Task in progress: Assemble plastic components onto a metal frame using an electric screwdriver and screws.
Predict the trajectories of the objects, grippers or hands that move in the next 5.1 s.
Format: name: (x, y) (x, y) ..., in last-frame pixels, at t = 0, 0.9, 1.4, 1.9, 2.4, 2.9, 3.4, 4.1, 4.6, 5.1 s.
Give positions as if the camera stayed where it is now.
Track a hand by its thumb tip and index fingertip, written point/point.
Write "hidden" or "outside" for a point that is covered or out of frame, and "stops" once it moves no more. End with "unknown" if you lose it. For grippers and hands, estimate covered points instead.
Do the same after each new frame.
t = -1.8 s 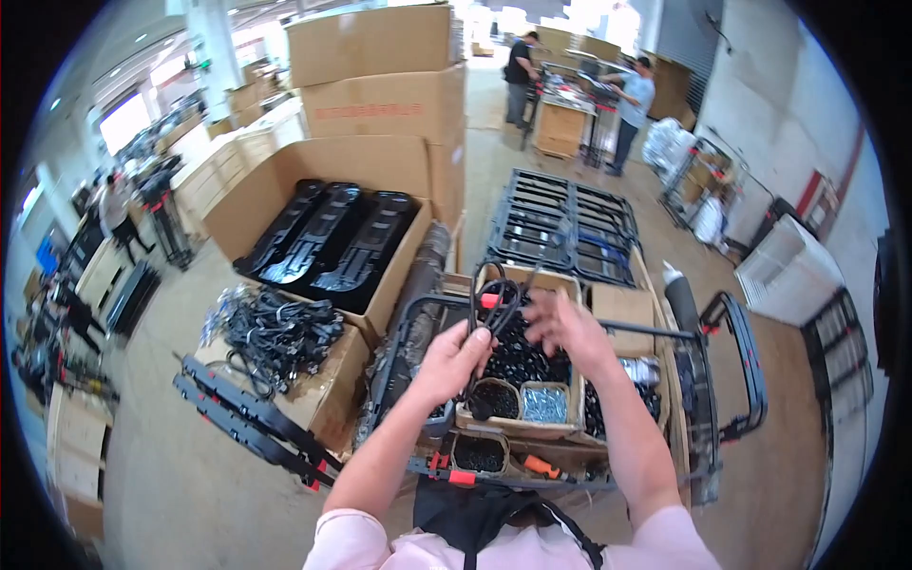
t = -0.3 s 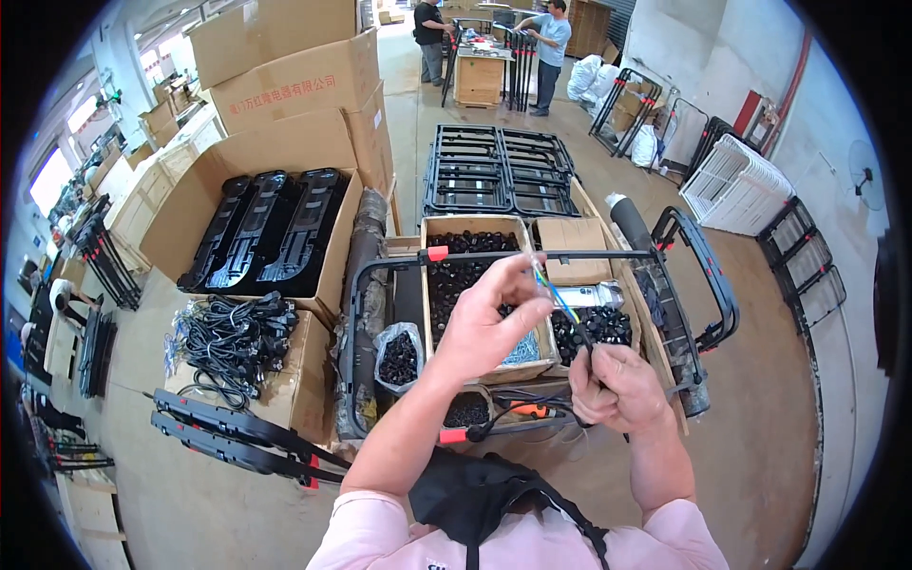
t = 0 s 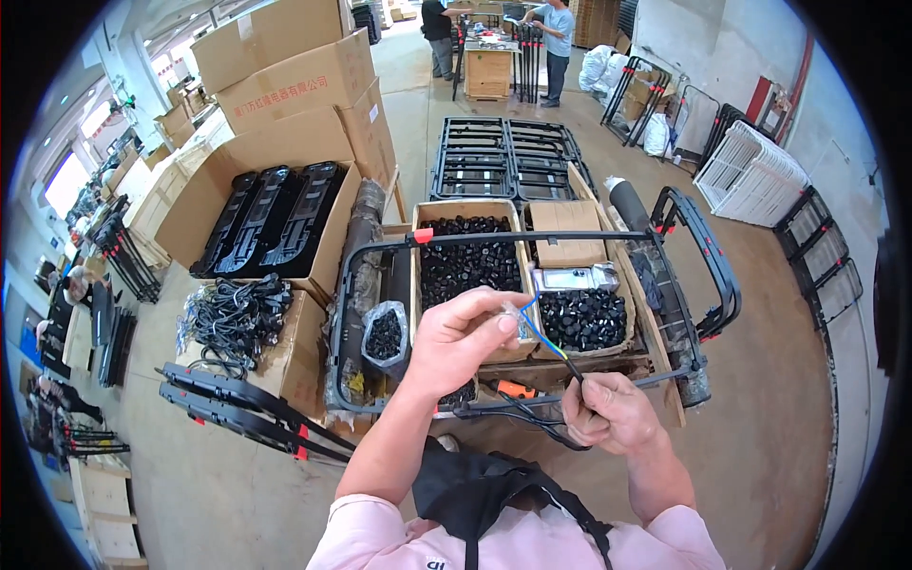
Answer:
black power cord with colored wire ends: (573, 399) (485, 461) (422, 458) (402, 454) (395, 447) (402, 453) (399, 452) (393, 450) (394, 448) (389, 440)
left hand: (510, 321)/(522, 298) (461, 458)/(458, 438) (403, 442)/(420, 435) (387, 435)/(395, 431) (365, 421)/(372, 421) (381, 422)/(391, 422) (384, 422)/(393, 425) (381, 420)/(393, 423) (383, 421)/(394, 426) (390, 463)/(394, 454)
right hand: (590, 379)/(569, 418) (485, 475)/(492, 481) (421, 465)/(441, 475) (395, 430)/(396, 456) (404, 446)/(406, 462) (408, 448)/(410, 463) (404, 448)/(404, 463) (401, 444)/(400, 458) (400, 444)/(398, 458) (392, 424)/(383, 433)

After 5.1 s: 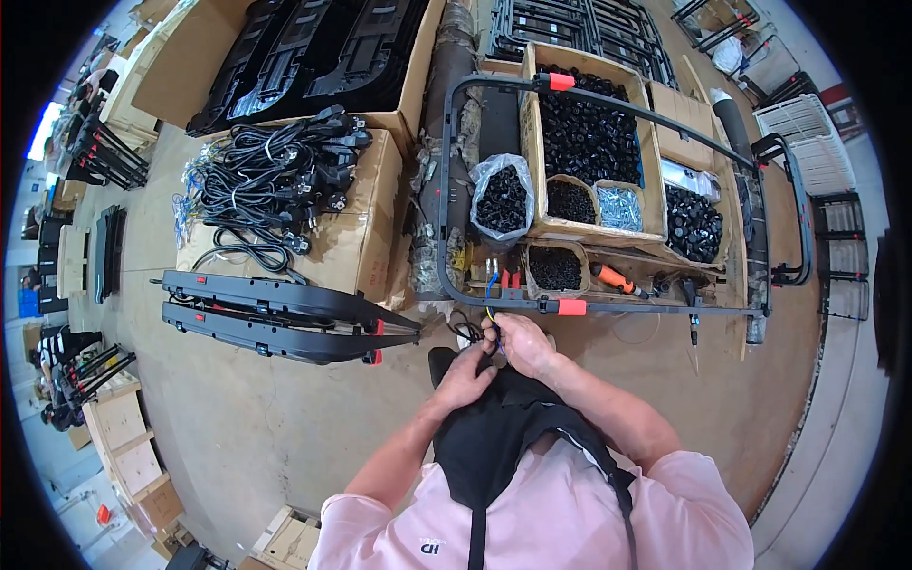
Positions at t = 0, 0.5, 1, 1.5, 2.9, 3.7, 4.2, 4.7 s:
black power cord with colored wire ends: (487, 333) (491, 344) (485, 339) (488, 291) (474, 274) (476, 276) stops
left hand: (486, 362)/(488, 348) (487, 364)/(492, 364) (483, 364)/(487, 360) (479, 331)/(479, 329) (484, 312)/(484, 316) (484, 310)/(487, 314) stops
right hand: (497, 315)/(483, 326) (513, 341)/(511, 339) (479, 278)/(486, 288) (508, 184)/(496, 189) (459, 222)/(463, 232) (506, 187)/(505, 185) (538, 245)/(534, 245) (527, 389)/(535, 376)

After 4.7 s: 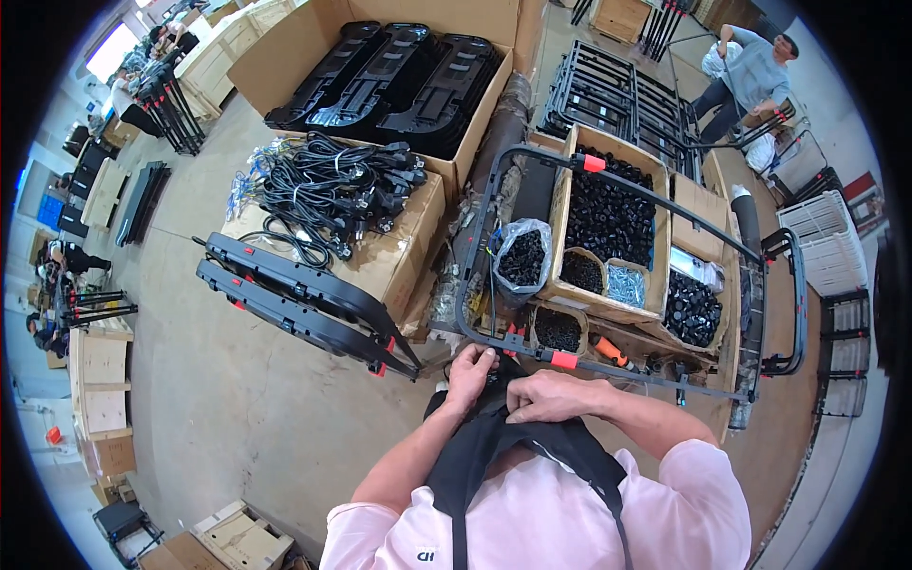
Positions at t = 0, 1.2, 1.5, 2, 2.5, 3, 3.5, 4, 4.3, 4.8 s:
black power cord with colored wire ends: (493, 321) (490, 340) (490, 343) (484, 356) (481, 358) (475, 361) (473, 362) (472, 359) (475, 361) (489, 359)
left hand: (491, 351)/(493, 354) (486, 347)/(488, 354) (485, 357)/(487, 365) (483, 369)/(487, 371) (479, 367)/(483, 364) (476, 367)/(483, 368) (475, 366)/(482, 368) (474, 365)/(480, 370) (473, 367)/(478, 369) (472, 380)/(476, 381)
right hand: (513, 420)/(522, 413) (494, 351)/(487, 349) (492, 358)/(482, 358) (488, 360)/(483, 354) (492, 362)/(489, 354) (487, 365)/(482, 357) (484, 365)/(475, 359) (481, 363)/(480, 358) (481, 367)/(478, 361) (501, 356)/(521, 329)

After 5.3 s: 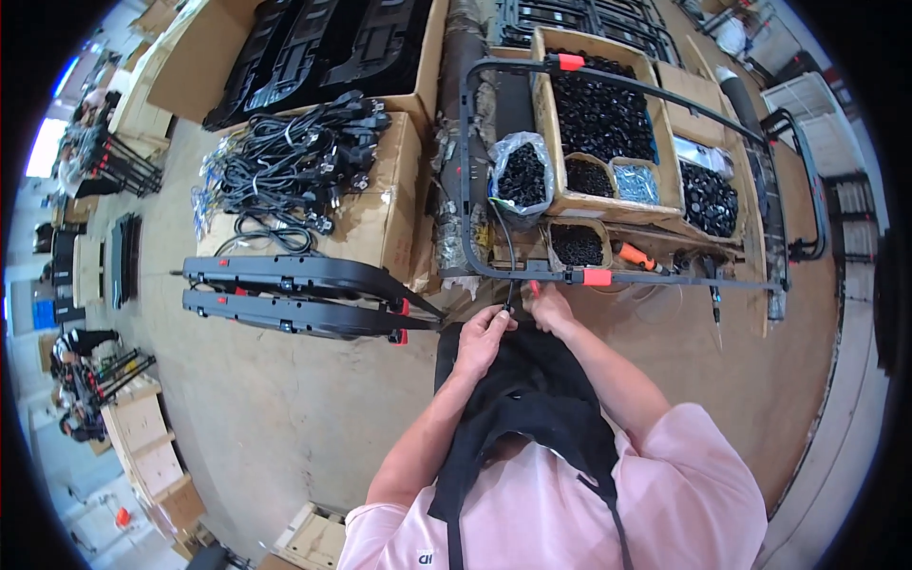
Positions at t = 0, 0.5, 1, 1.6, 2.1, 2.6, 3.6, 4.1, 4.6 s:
red-handled pliers: (534, 288) (541, 328) (538, 327) (552, 332) (541, 335) (520, 324) (551, 328) (533, 271) (539, 261)
left hand: (505, 316)/(511, 316) (514, 303)/(523, 304) (506, 304)/(514, 308) (508, 287)/(512, 299) (511, 260)/(500, 271) (527, 240)/(507, 243) (524, 236)/(506, 242) (521, 243)/(503, 252) (477, 163)/(466, 154)
right hand: (527, 306)/(535, 309) (554, 344)/(554, 309) (551, 346)/(544, 304) (550, 353)/(552, 294) (530, 356)/(537, 304) (512, 343)/(524, 297) (542, 342)/(542, 333) (513, 288)/(520, 289) (531, 293)/(528, 293)

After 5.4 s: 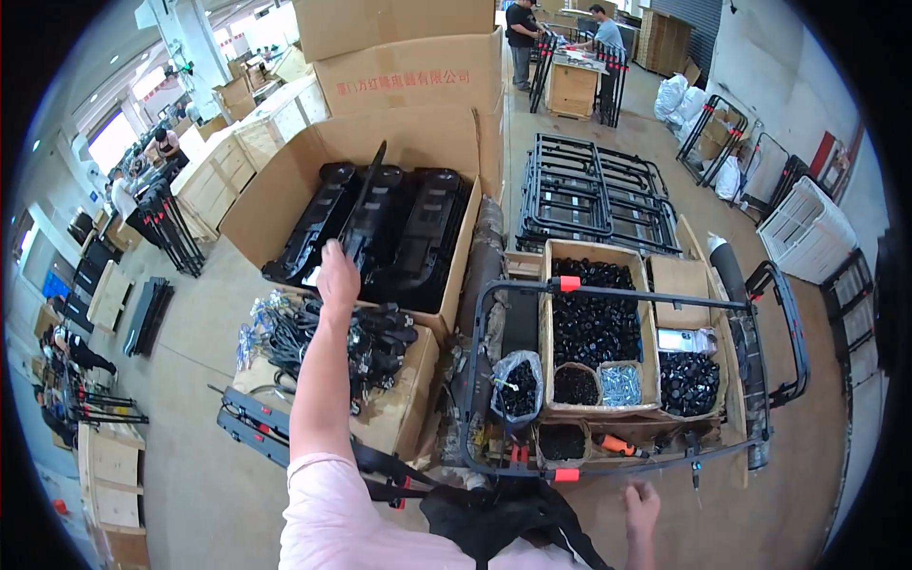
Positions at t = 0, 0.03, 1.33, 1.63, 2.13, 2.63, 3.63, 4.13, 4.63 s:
black vented plastic cover: (362, 207) (358, 203) (486, 374) (486, 374) (488, 366) stops
orange power screwdriver: (618, 445) (618, 445) (618, 445) (618, 445) (618, 445) (618, 445) (639, 467) (649, 496) (655, 447)
handful of small black screws: hidden hidden hidden hidden hidden hidden (560, 442) (563, 451) (536, 502)
left hand: (343, 258)/(336, 254) (342, 252)/(333, 250) (463, 450)/(445, 432) (463, 453)/(446, 435) (557, 498)/(560, 492) (571, 449)/(571, 430) (561, 430)/(565, 437) (565, 443)/(574, 442) (542, 487)/(547, 488)
right hand: (626, 487)/(624, 485) (631, 479)/(628, 477) (490, 396)/(486, 394) (491, 398)/(489, 397) (624, 476)/(617, 486) (604, 449)/(597, 454) (634, 464)/(630, 457) (635, 502)/(635, 484) (626, 463)/(632, 431)

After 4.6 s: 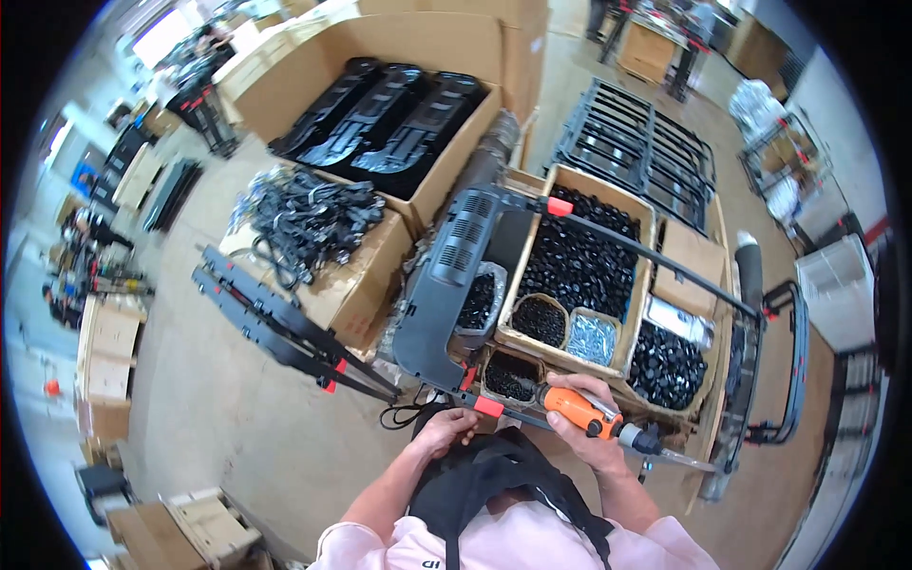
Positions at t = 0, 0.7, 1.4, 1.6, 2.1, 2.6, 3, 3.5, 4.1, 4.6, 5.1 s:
orange power screwdriver: (587, 415) (503, 328) (464, 258) (459, 240) (451, 237) (447, 240) (450, 246) (456, 243) (523, 387) (534, 434) (499, 405)
handful of small black screws: (463, 432) (444, 333) (448, 302) (457, 305) (462, 308) (465, 309) (459, 314) (461, 312) (466, 378) (476, 434) (452, 435)
left hand: (475, 418)/(480, 421) (433, 307)/(448, 311) (440, 277)/(457, 281) (447, 284)/(464, 286) (453, 287)/(469, 291) (457, 288)/(474, 292) (459, 288)/(464, 298) (456, 289)/(471, 289) (461, 349)/(477, 356) (474, 412)/(492, 414) (451, 411)/(464, 417)
right hand: (549, 419)/(567, 384) (472, 339)/(483, 301) (444, 271)/(460, 241) (437, 253)/(452, 225) (428, 249)/(442, 223) (426, 255)/(435, 228) (431, 261)/(434, 241) (434, 258)/(448, 226) (495, 391)/(516, 356) (503, 440)/(517, 407) (471, 409)/(477, 381)

